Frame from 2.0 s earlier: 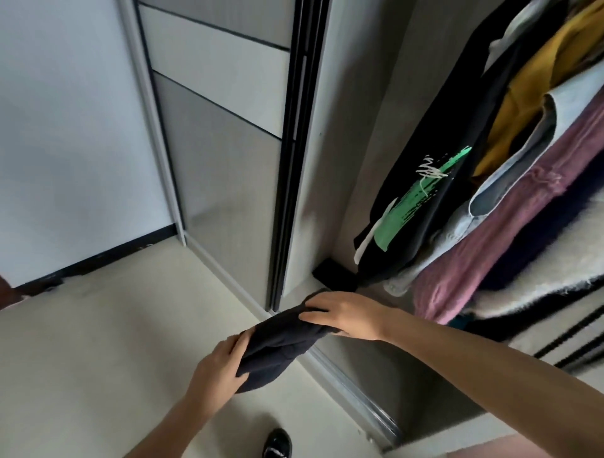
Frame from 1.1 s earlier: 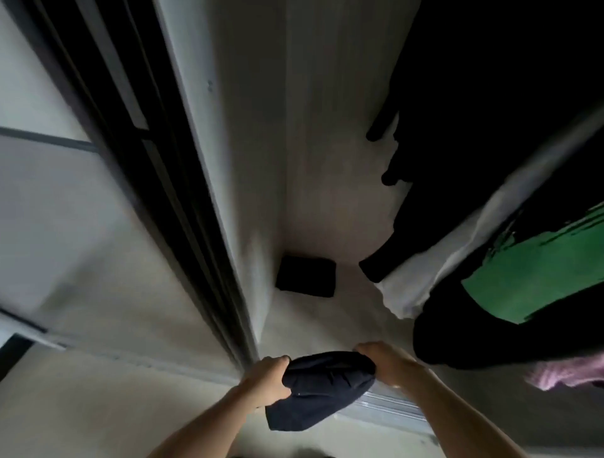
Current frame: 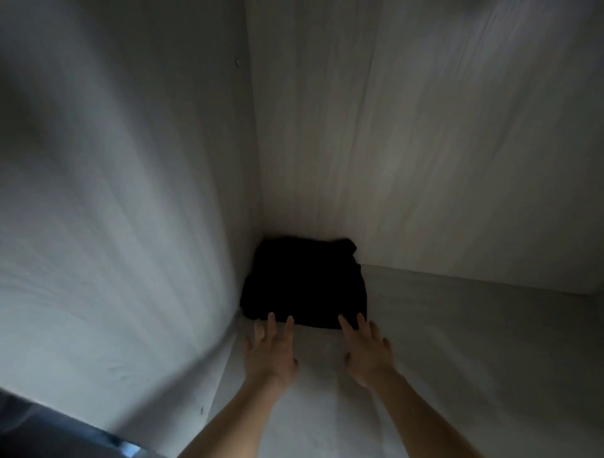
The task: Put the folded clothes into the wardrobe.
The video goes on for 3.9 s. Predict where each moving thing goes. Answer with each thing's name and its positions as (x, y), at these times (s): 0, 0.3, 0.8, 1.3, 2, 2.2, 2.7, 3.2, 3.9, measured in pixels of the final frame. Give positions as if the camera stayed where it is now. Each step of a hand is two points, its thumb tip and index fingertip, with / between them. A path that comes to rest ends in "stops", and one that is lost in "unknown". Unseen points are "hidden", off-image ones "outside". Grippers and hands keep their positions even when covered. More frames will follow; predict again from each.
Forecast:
left hand: (292, 354)/(290, 311) (290, 383)/(287, 338) outside/(349, 402) unknown
right hand: (349, 350)/(341, 309) (364, 383)/(348, 338) outside/(580, 454) unknown

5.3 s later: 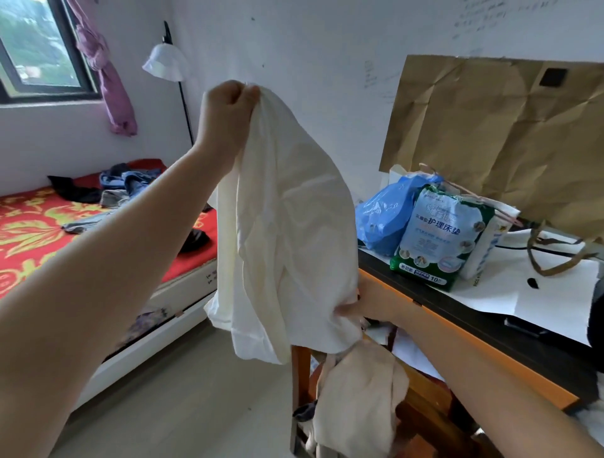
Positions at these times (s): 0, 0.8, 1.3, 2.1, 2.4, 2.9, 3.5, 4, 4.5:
white sleeveless HOMERANDS shirt: (283, 236) outside outside outside outside outside outside outside outside
left hand: (254, 88)/(245, 104) outside outside outside outside outside outside outside outside
right hand: (326, 310)/(334, 273) outside/(41, 292) outside outside outside outside outside outside (20, 252)/(22, 249)

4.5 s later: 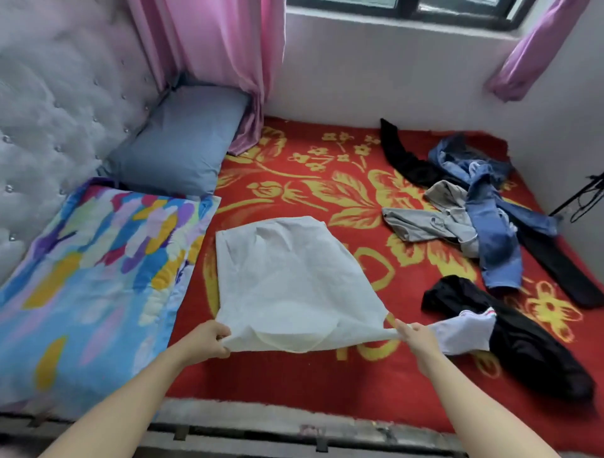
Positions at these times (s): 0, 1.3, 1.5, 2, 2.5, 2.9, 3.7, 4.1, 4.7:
white sleeveless HOMERANDS shirt: (293, 288) (289, 90) (304, 91) (313, 139) (295, 127) (304, 120) (308, 289) (309, 301) (307, 304)
left hand: (224, 355)/(217, 347) outside outside outside outside (247, 65)/(233, 75) (267, 386)/(265, 376) outside/(266, 433) (245, 406)/(245, 407)
right hand: (394, 326)/(405, 337) (467, 1)/(457, 10) (480, 17)/(471, 27) outside/(491, 9) outside/(436, 12) (434, 63)/(427, 73) (396, 344)/(397, 334) (397, 386)/(405, 377) (374, 389)/(374, 386)

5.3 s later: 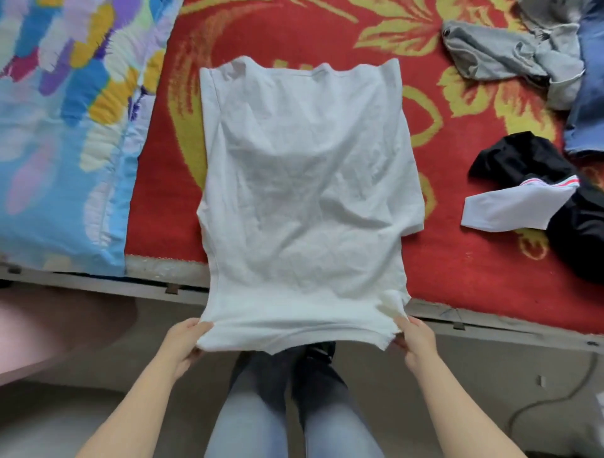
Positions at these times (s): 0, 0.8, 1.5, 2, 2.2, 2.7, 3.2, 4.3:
white sleeveless HOMERANDS shirt: (307, 208) (310, 163) (309, 175) (301, 217) (298, 210) (292, 163) (288, 176) (286, 176)
left hand: (211, 326)/(216, 325) (217, 192)/(211, 213) (205, 243)/(201, 234) (196, 298)/(194, 297) (189, 285)/(190, 286) (157, 112)/(177, 133) (250, 183)/(239, 149) (283, 215)/(279, 173)
right hand: (392, 320)/(393, 316) (405, 193)/(402, 212) (417, 244)/(424, 243) (415, 285)/(420, 278) (421, 252)/(423, 249) (395, 114)/(408, 125) (338, 175)/(346, 163) (380, 165)/(416, 154)

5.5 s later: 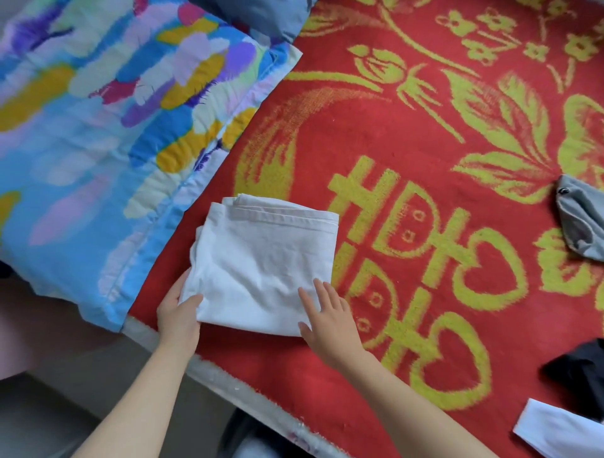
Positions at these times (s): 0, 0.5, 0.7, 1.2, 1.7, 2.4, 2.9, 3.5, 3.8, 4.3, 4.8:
white sleeveless HOMERANDS shirt: (264, 266) (262, 263) (262, 263) (261, 259) (261, 276) outside hidden hidden hidden hidden hidden
left hand: (203, 297)/(190, 267) (252, 333)/(250, 283) (245, 349)/(254, 292) (257, 340)/(255, 287) (207, 308)/(226, 285) outside unknown
right hand: (301, 340)/(305, 299) (316, 362)/(303, 311) (339, 351)/(307, 298) (318, 307)/(294, 293) (312, 316)/(300, 313) outside unknown

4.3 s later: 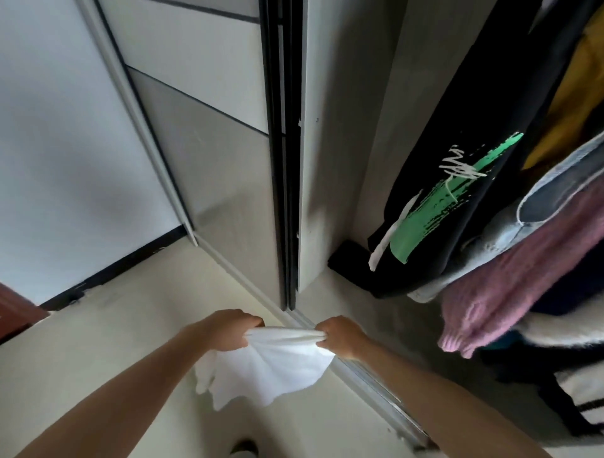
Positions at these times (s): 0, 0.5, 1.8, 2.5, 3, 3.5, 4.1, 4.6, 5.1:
white sleeveless HOMERANDS shirt: (269, 364) (285, 267) (327, 290) (320, 270) (320, 270) (320, 270) hidden hidden hidden
left hand: (245, 335)/(256, 328) (277, 279)/(291, 280) (318, 308)/(333, 302) (315, 306)/(327, 298) (303, 306)/(314, 297) (345, 300)/(352, 312) outside unknown
right hand: (320, 339)/(320, 344) (323, 304)/(326, 298) (340, 326)/(345, 312) (340, 319)/(347, 309) (329, 336)/(336, 336) (345, 404)/(360, 411) unknown

